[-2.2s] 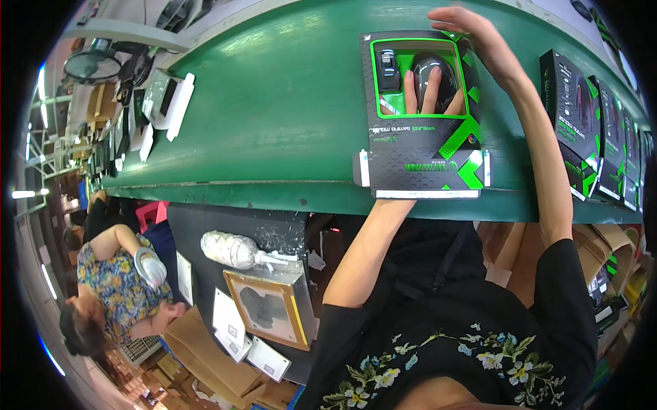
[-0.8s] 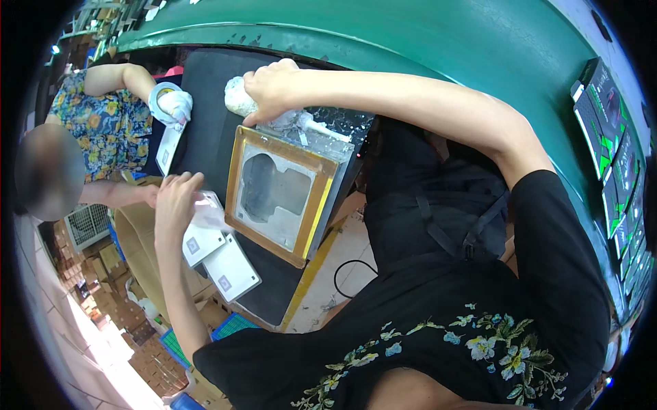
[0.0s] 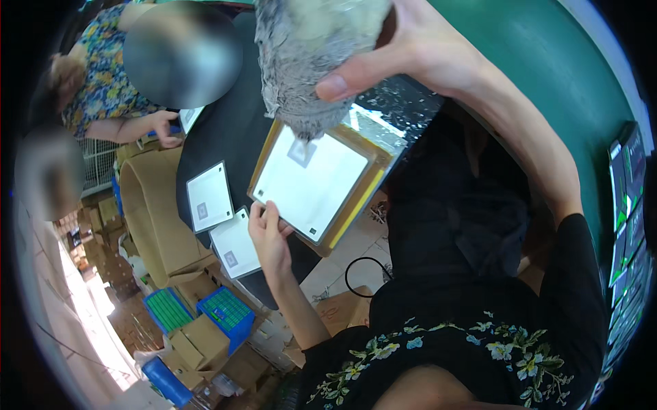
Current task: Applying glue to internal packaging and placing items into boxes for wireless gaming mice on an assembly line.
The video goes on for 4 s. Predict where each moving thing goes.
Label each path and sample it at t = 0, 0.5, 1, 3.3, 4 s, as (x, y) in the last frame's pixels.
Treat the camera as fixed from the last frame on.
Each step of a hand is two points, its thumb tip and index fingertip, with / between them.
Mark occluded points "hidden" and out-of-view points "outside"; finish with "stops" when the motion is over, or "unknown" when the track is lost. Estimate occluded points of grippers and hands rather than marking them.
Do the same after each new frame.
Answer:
wrapped glue bottle: (313, 56) (250, 100) (288, 90) (329, 78) (329, 78)
white-backed plastic mouse tray: (311, 181) (312, 179) (313, 185) (509, 185) (508, 151)
left hand: (266, 201)/(271, 201) (270, 201)/(276, 195) (269, 200)/(276, 194) (507, 186)/(505, 133) (460, 152)/(439, 109)
right hand: (323, 94)/(273, 20) (257, 139)/(243, 88) (290, 114)/(270, 65) unknown

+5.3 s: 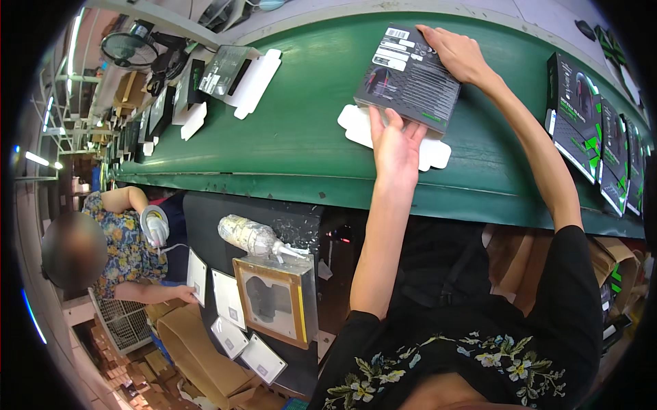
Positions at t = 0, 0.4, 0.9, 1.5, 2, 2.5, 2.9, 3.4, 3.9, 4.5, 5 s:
wrapped glue bottle: (251, 236) (251, 236) (251, 236) (251, 236) (251, 236) (251, 236) (251, 236) (252, 228) (214, 257) (217, 285) (204, 255)
black and green mouse box: (411, 80) (415, 78) (419, 76) (451, 123) (454, 114) (509, 96) (560, 101) stops
white-backed plastic mouse tray: (398, 118) (409, 111) (423, 102) (441, 91) hidden hidden hidden hidden hidden hidden hidden
white-backed plastic mouse tray: (228, 297) (228, 297) (228, 297) (228, 297) (228, 297) (228, 297) (234, 310) (235, 321) (274, 298) stops
left hand: (388, 106)/(375, 98) (393, 102)/(390, 86) (400, 99)/(407, 82) (470, 133)/(476, 105) (490, 142)/(488, 106) (419, 297)/(430, 278) (231, 290)/(229, 283) (213, 348)/(210, 345) (259, 323)/(264, 319) stops
right hand: (426, 33)/(422, 32) (427, 33)/(420, 28) (427, 34)/(424, 32) (481, 6)/(464, 29) (439, 36)/(442, 8) (479, 80)/(469, 64) (279, 187)/(275, 164) (251, 246)/(258, 208) (227, 273)/(206, 237) (237, 300)/(211, 273) (221, 259)/(202, 230)

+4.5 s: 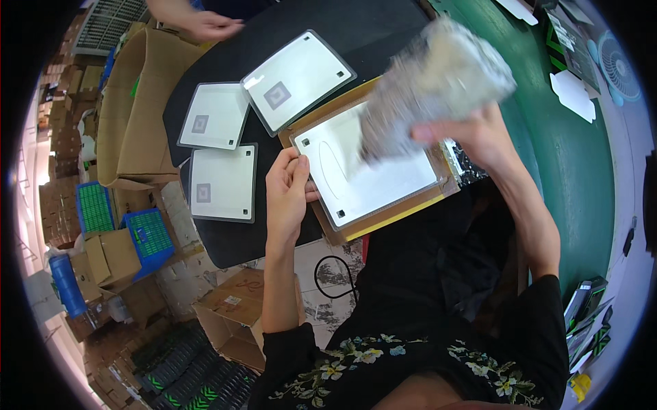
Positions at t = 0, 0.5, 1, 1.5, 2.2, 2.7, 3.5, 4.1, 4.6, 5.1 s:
wrapped glue bottle: (431, 90) (475, 57) (502, 56) (435, 80) stops
black and green mouse box: (570, 56) (570, 56) (570, 56) (597, 98) (590, 211) (584, 238) (595, 256) (607, 313) (600, 287) (588, 268)
white-backed plastic mouse tray: (364, 166) (366, 158) (363, 155) (432, 195) (556, 190) (546, 205) (563, 221) (577, 223) (586, 224) hidden
left hand: (302, 155)/(310, 157) (307, 153)/(315, 152) (301, 163)/(295, 137) (362, 201)/(346, 145) (531, 173)/(525, 142) (534, 170)/(530, 141) (568, 214)/(563, 190) (558, 270)/(567, 262) (544, 262)/(553, 257) (537, 275)/(546, 272)
right hand: (410, 133)/(410, 60) (462, 82)/(467, 34) (503, 46)/(485, 29) (553, 33)/(558, 20) (595, 194)/(608, 196) (592, 214)/(594, 202) (599, 220)/(595, 207) (637, 261)/(619, 240) (621, 244)/(604, 227) (558, 200)/(564, 194)

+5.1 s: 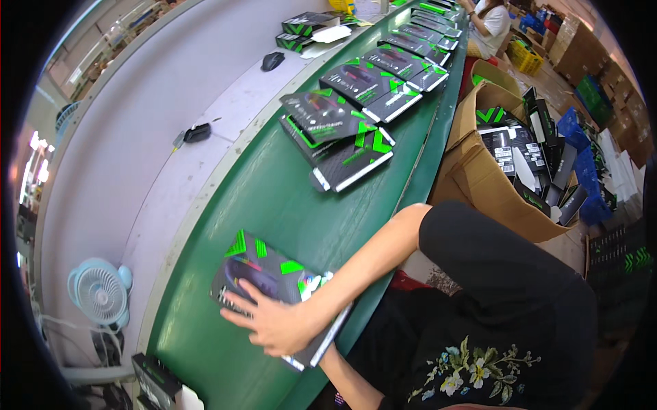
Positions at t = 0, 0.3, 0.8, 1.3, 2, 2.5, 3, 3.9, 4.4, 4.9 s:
black and green mouse box: (277, 297) (265, 266) (288, 270) (314, 273) stops
black and green mouse box: (159, 383) (159, 383) (159, 383) (188, 347) (240, 388) stops
left hand: (336, 268)/(324, 257) (400, 333)/(384, 319) outside outside outside unknown
right hand: (270, 351)/(255, 333) (274, 251)/(253, 240) (191, 364)/(177, 374) (203, 313)/(181, 331) outside outside outside outside outside outside

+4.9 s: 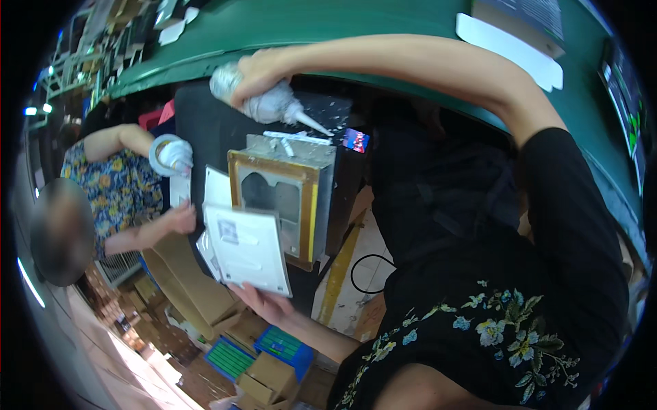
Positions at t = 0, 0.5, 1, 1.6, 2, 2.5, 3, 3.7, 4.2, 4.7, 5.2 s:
wrapped glue bottle: (259, 95) (259, 120) (259, 120) (259, 120) (259, 120) (259, 120) (259, 120) (259, 120) (255, 133) (247, 121) (190, 254)
black and green mouse box: (518, 23) (530, 40) (525, 21) (524, 25) (536, 22) (549, 67) (544, 76) (621, 101) (626, 112) stops
white-backed plastic mouse tray: (247, 249) (341, 164) (474, 66) (511, 43) (529, 40) (548, 36) hidden hidden hidden hidden hidden
white-backed plastic mouse tray: hidden hidden hidden hidden hidden hidden (215, 161) (215, 161) (231, 166) (178, 213) (281, 221)
left hand: (244, 283)/(226, 271) (299, 217)/(263, 190) (424, 62)/(406, 38) (510, 27)/(495, 10) (582, 53)/(581, 25) (568, 90)/(577, 67) (578, 100)/(578, 74) (463, 232)/(475, 216) (238, 137)/(234, 126) (160, 241)/(161, 240) (261, 247)/(267, 250)
right hand: (233, 110)/(247, 89) outside (560, 3)/outside (565, 6)/outside unknown

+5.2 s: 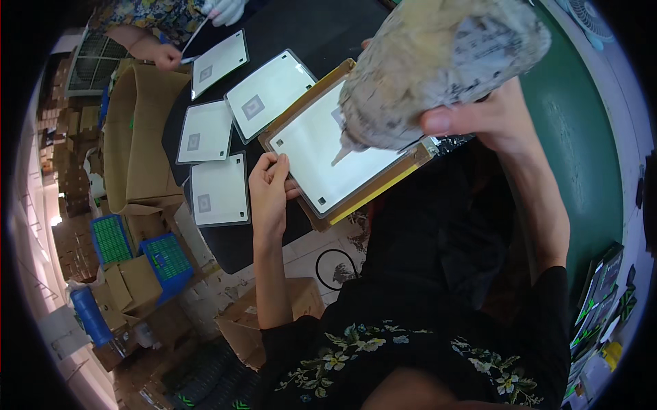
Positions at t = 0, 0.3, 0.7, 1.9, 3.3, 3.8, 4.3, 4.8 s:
wrapped glue bottle: (436, 72) (347, 64) (388, 26) (407, 62) stops
black and green mouse box: outside outside outside outside (606, 151) (613, 158) (594, 204) (597, 196)
white-backed plastic mouse tray: (334, 149) (340, 156) (339, 145) (359, 168) (549, 129) (575, 153) (595, 175) hidden
left hand: (280, 154)/(283, 163) (283, 150)/(287, 159) (285, 151)/(288, 160) (309, 198)/(287, 155) (534, 107)/(525, 80) (587, 146)/(586, 128) (563, 208)/(578, 195) (576, 224)/(584, 205)
right hand: (456, 84)/(420, 24) (334, 104)/(325, 51) (376, 59)/(370, 23) outside (607, 152)/(616, 148) (617, 162)/(622, 154) (635, 191)/(615, 168) (617, 180)/(624, 180)

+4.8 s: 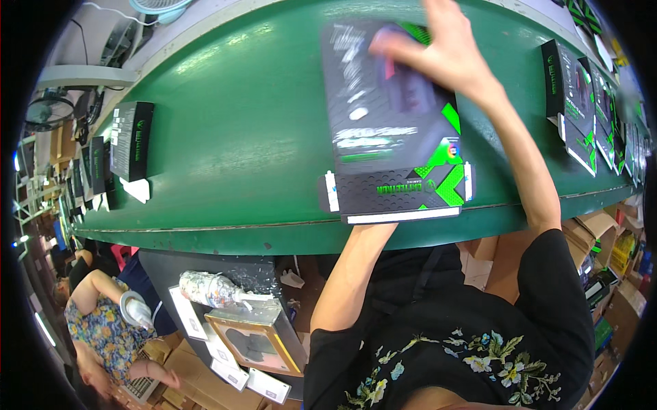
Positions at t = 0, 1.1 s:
left hand: (434, 150)/(419, 112) (315, 289)/(310, 282)
right hand: (400, 26)/outside (403, 100)/(397, 64)

